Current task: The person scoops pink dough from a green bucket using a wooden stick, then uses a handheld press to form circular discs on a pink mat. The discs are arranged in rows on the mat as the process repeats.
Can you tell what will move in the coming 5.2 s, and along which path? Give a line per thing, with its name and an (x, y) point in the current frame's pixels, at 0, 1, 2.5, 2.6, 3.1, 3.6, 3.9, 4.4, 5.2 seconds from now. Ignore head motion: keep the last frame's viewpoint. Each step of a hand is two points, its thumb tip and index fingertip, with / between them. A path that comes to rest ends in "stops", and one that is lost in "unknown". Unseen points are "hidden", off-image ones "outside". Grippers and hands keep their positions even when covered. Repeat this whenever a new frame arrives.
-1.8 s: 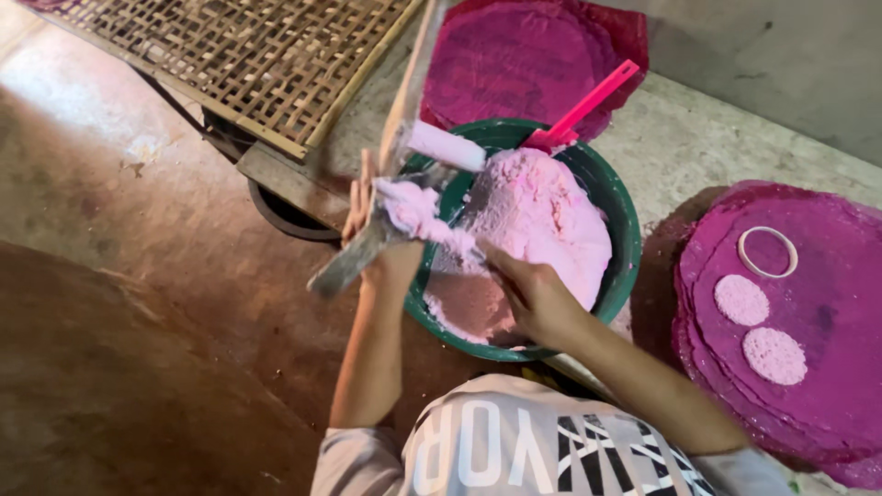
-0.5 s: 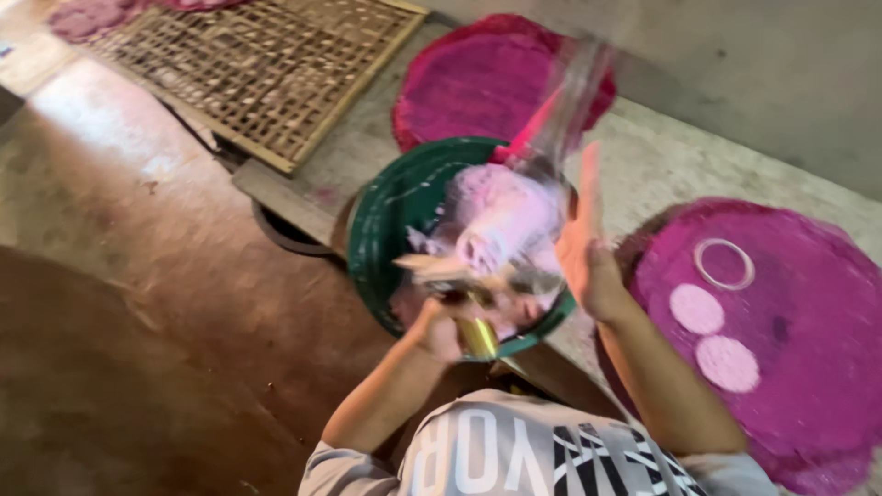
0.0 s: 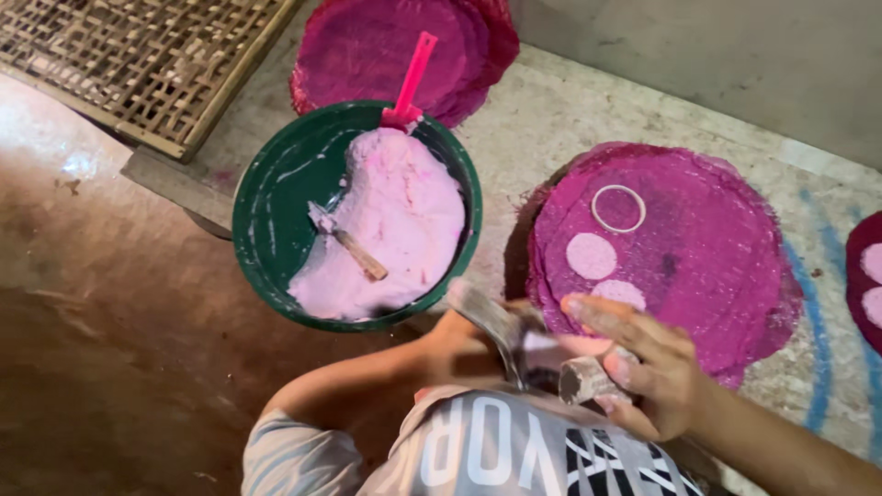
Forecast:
wooden hand press with brass nozzle: (540, 358) (806, 316) (655, 276) (672, 259) (650, 220) (656, 222) (635, 205) (643, 210) (715, 215)
white ring mold: (619, 208) (619, 208) (619, 208) (619, 208) (619, 208) (619, 208) (619, 208) (619, 208) (608, 241)
round magenta mesh mat: (659, 262) (616, 265) (640, 256) stops
left hand: (522, 373)/(538, 342) (529, 209)/(533, 193) (590, 167)/(644, 147) (599, 169)/(639, 144) (562, 147)/(577, 140) (571, 155)/(590, 153) (561, 129)/(579, 132) (569, 138)/(587, 140) (590, 283)/(610, 212)
right hand: (603, 380)/(615, 351) (725, 392)/(738, 342) (724, 307)/(664, 342) (742, 292)/(685, 331) (701, 229)/(685, 292) (699, 231)/(703, 294) (676, 227)/(677, 272) (686, 230)/(682, 275) (774, 265)/(705, 259)

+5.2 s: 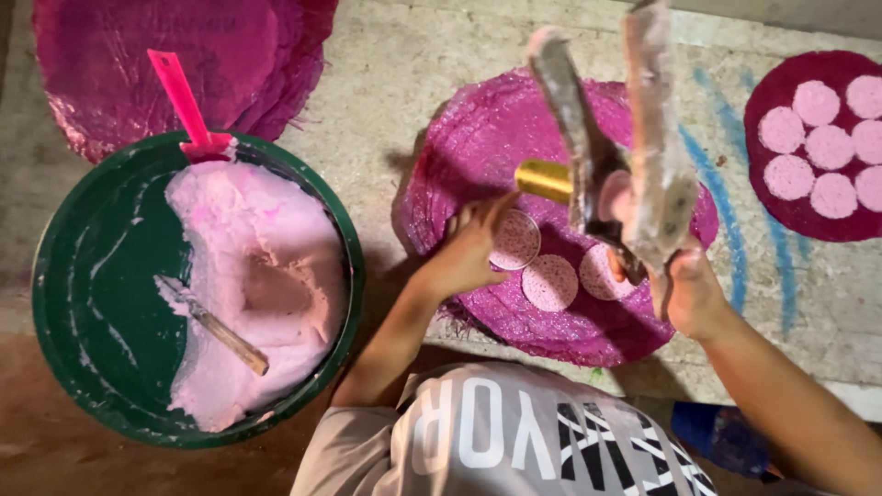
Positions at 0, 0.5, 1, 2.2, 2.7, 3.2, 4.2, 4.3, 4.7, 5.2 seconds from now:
wooden hand press with brass nozzle: (620, 193) (638, 192) (512, 170) (492, 156) (484, 139) (665, 180) (616, 417) (589, 430) (371, 482) (4, 400)
white ring mold: (511, 238) (484, 177) (481, 189) (481, 189) (481, 189) (486, 187) (545, 127) stops
left hand: (507, 276)/(509, 189) (497, 205)/(469, 128) (370, 97)/(422, 91) (386, 99)/(407, 108) (368, 85)/(400, 91) (514, 210)/(477, 151) (551, 396)/(560, 325) (518, 413)/(519, 346) (320, 446)/(317, 397) (55, 454)/(81, 425)
right hand: (692, 261)/(619, 241) (707, 257)/(623, 238) (567, 167)/(578, 226) (533, 156)/(560, 195) (529, 150)/(546, 168) (693, 258)/(636, 243) (700, 462)/(677, 375) (689, 493)/(632, 406) outside/(424, 482) (31, 343)/outside

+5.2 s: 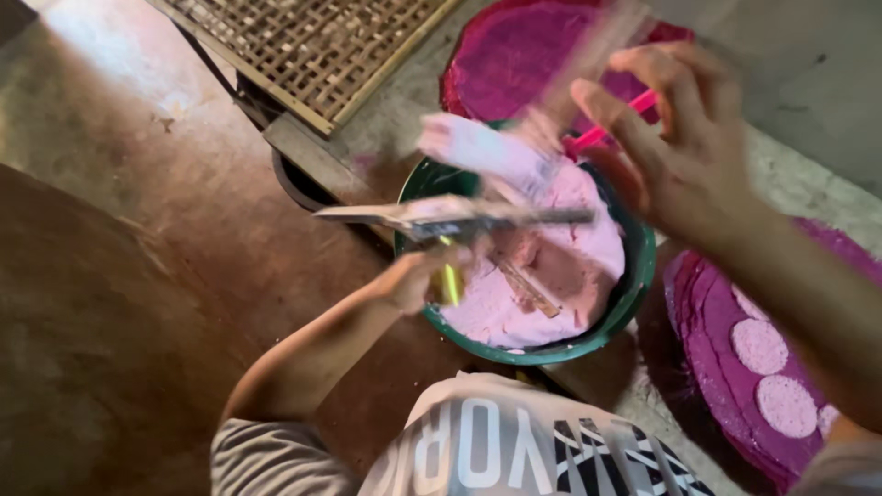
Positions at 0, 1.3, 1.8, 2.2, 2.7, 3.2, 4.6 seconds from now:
wooden hand press with brass nozzle: (462, 207) (409, 204) (468, 244) (468, 246) (457, 239) (453, 238) (470, 239)
wooden-handled dough scooping stick: (521, 282) (531, 274) (575, 231) (629, 257) (659, 237) (669, 271) (595, 259)
left hand: (459, 258)/(472, 253) (434, 213)/(413, 180) (495, 270)/(490, 216) (483, 252)/(483, 213) (474, 252)/(469, 217) (482, 264)/(479, 216) (486, 261)/(496, 230)
right hand: (596, 176)/(601, 137) (549, 289)/(523, 273) (545, 252)/(537, 236) (596, 283)/(575, 261) (652, 274)/(633, 262) (615, 280)/(580, 257) (543, 277)/(543, 261)

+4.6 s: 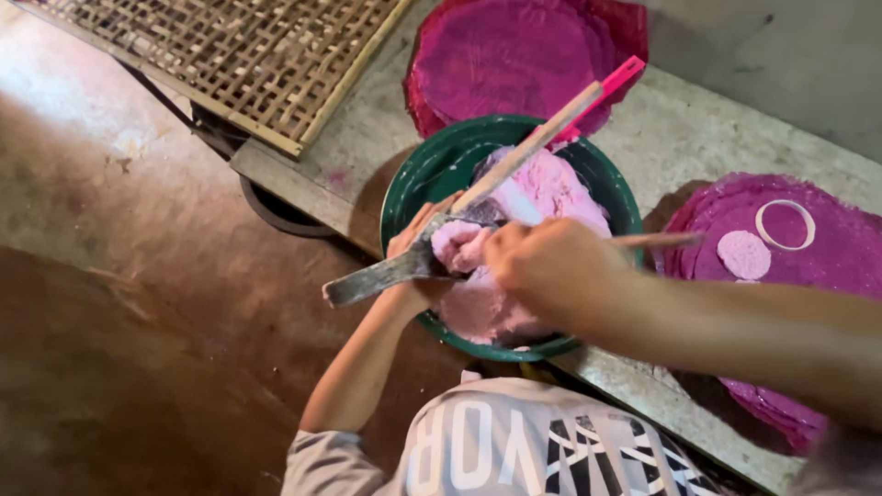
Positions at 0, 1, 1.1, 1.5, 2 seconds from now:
wooden hand press with brass nozzle: (448, 241) (415, 201) (403, 193) (440, 204) (691, 362)
wooden-handled dough scooping stick: (572, 244) (498, 243) (481, 255) (512, 272) (512, 272)
left hand: (467, 260)/(472, 228) (436, 210)/(407, 179) (422, 206)/(388, 167) (445, 243)/(449, 220) (641, 366)/(657, 330)
right hand: (525, 269)/(523, 253) (514, 259)/(499, 229) (506, 275)/(492, 250) (554, 254)/(550, 184) (785, 419)/(821, 383)

